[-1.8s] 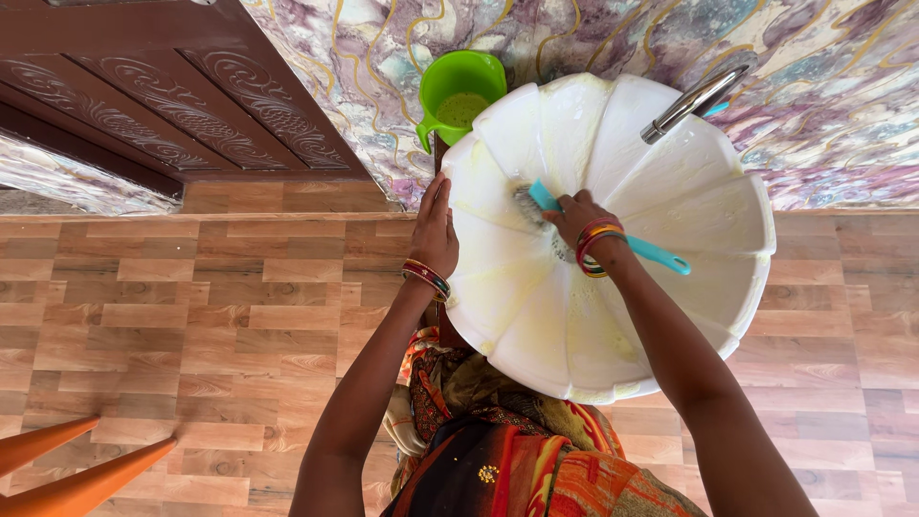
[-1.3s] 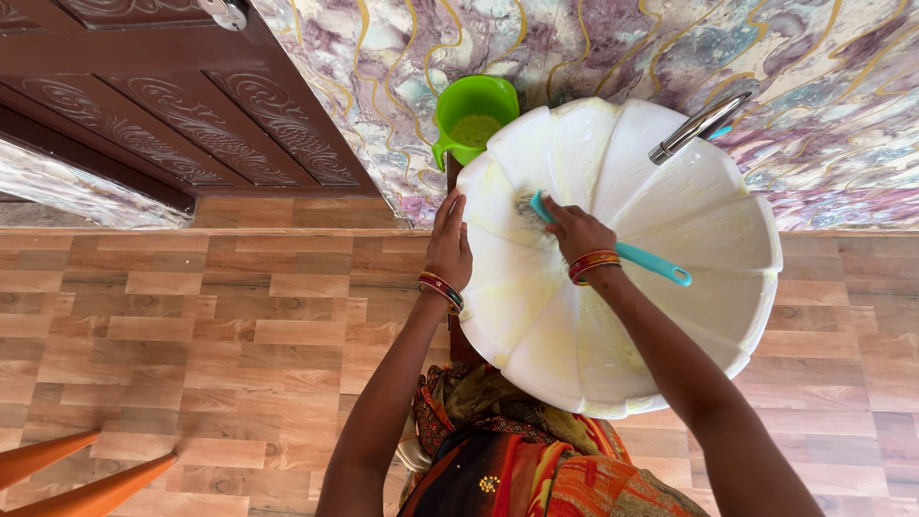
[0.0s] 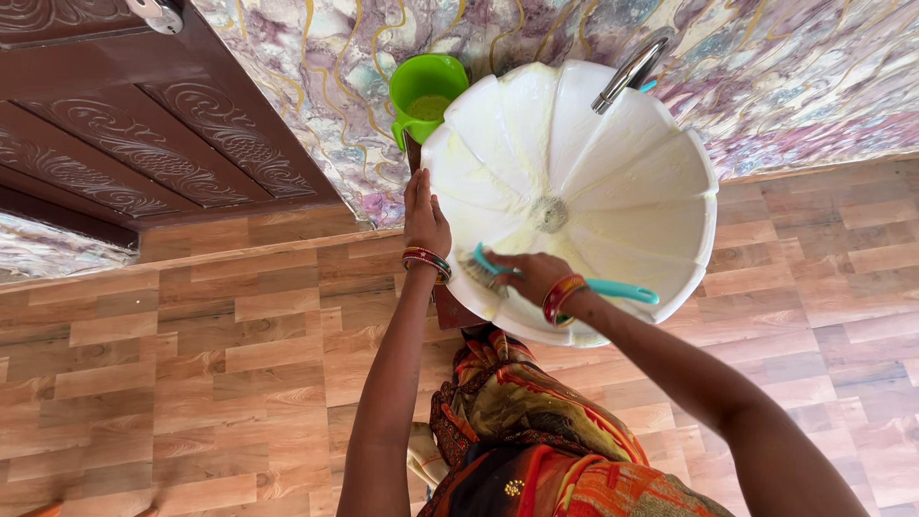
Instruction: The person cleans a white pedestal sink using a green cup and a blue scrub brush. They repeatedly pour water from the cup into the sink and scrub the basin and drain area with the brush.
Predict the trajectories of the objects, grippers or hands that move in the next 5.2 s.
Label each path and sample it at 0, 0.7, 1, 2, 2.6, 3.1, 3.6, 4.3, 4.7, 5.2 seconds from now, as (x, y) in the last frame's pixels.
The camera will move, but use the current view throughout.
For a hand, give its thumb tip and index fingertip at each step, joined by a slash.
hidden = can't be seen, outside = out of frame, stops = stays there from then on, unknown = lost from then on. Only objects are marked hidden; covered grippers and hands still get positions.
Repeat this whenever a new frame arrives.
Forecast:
blue scrub brush: (563, 281) (604, 240) (594, 276) (612, 211) (614, 188) (574, 179) (605, 155) (578, 173) (631, 237) (573, 308)
left hand: (432, 196)/(424, 167) (423, 198)/(418, 167) (420, 198)/(412, 166) (407, 214)/(395, 182) (400, 213)/(386, 183) (395, 219)/(376, 191) (497, 301)/(460, 281) (483, 298)/(460, 283) (483, 295)/(461, 282) (459, 313)/(430, 299)
right hand: (504, 273)/(493, 253) (550, 224)/(539, 207) (528, 286)/(513, 270) (557, 245)/(537, 236) (591, 249)/(569, 245) (557, 234)/(532, 227) (587, 219)/(564, 217) (537, 219)/(518, 210) (612, 301)/(575, 293) (520, 333)/(490, 308)

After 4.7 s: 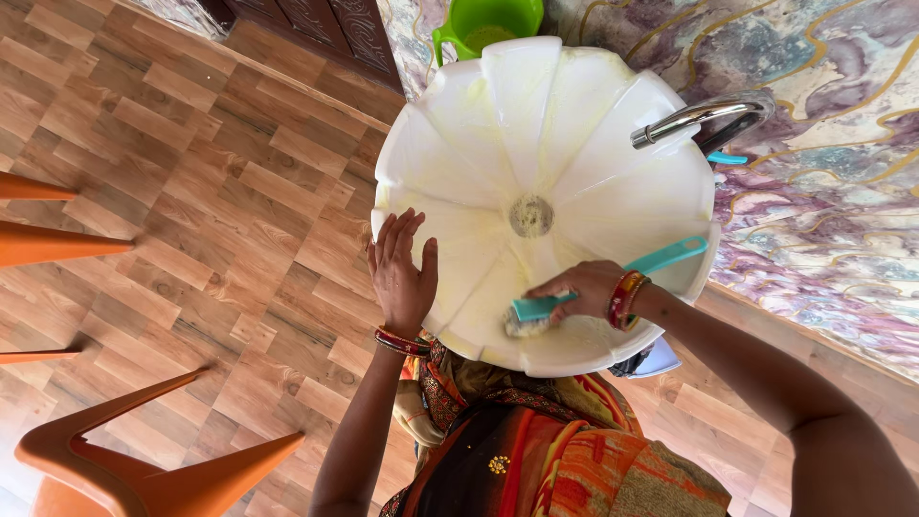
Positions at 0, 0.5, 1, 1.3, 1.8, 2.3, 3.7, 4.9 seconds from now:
blue scrub brush: (612, 277) (513, 308) (528, 297) (579, 252) (578, 245) (554, 252) (484, 243) (510, 282)
left hand: (431, 241)/(420, 217) (395, 242)/(381, 214) (364, 249)/(366, 215) (363, 254)/(370, 215) (379, 221)/(381, 184) (399, 206)/(382, 167) (373, 179)/(376, 141) (377, 177)/(368, 141)
right hand: (553, 324)/(527, 297) (450, 298)/(439, 260) (466, 295)/(455, 269) (521, 232)/(517, 204) (526, 215)/(533, 186) (507, 219)/(503, 186) (448, 209)/(467, 166) (433, 270)/(440, 233)

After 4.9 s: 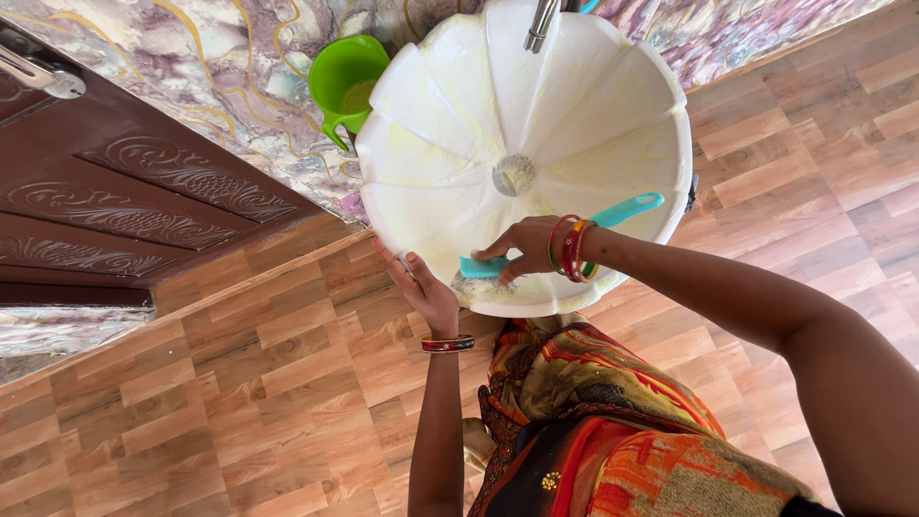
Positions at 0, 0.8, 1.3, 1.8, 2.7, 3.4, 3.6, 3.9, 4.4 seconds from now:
blue scrub brush: (563, 236) (602, 204) (619, 210) (592, 163) (666, 116) (636, 77) (552, 102) (581, 137) (518, 157)
left hand: (407, 256)/(373, 241) (416, 256)/(373, 240) (481, 276)/(445, 248) (484, 279)/(470, 249) (481, 276)/(465, 248) (490, 274)/(465, 255) (484, 272)/(462, 258) (473, 275)/(454, 262) (443, 300)/(427, 282)
right hand: (503, 282)/(480, 254) (548, 257)/(518, 238) (573, 282)/(545, 265) (541, 232)/(526, 213) (638, 211)/(611, 199) (651, 167)/(622, 168) (546, 183)/(520, 173) (574, 219)/(545, 210) (467, 203)/(450, 185)

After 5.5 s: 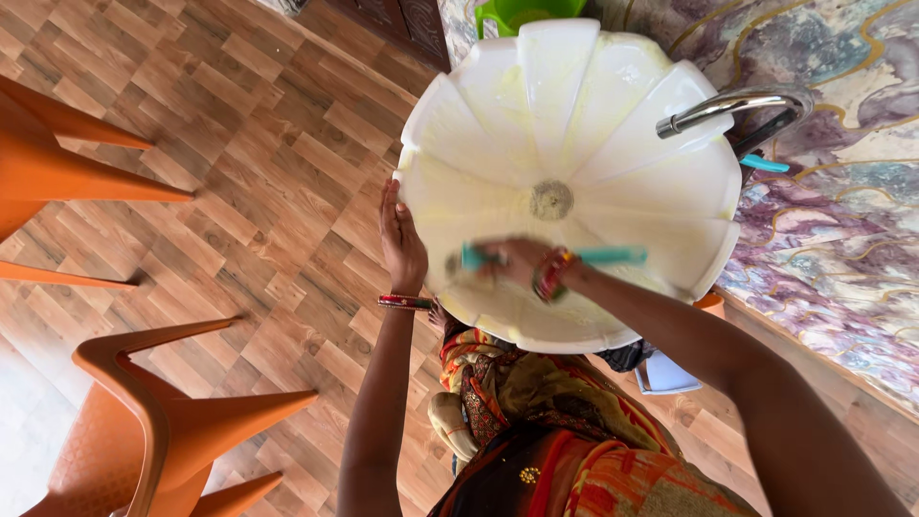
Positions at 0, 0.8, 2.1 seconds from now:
blue scrub brush: (553, 257) (735, 227) (600, 236)
left hand: (400, 205)/(396, 182) (407, 202)/(402, 179) (428, 206)/(412, 184)
right hand: (478, 275)/(470, 250) (638, 304)/(611, 275) (578, 262)/(574, 198)

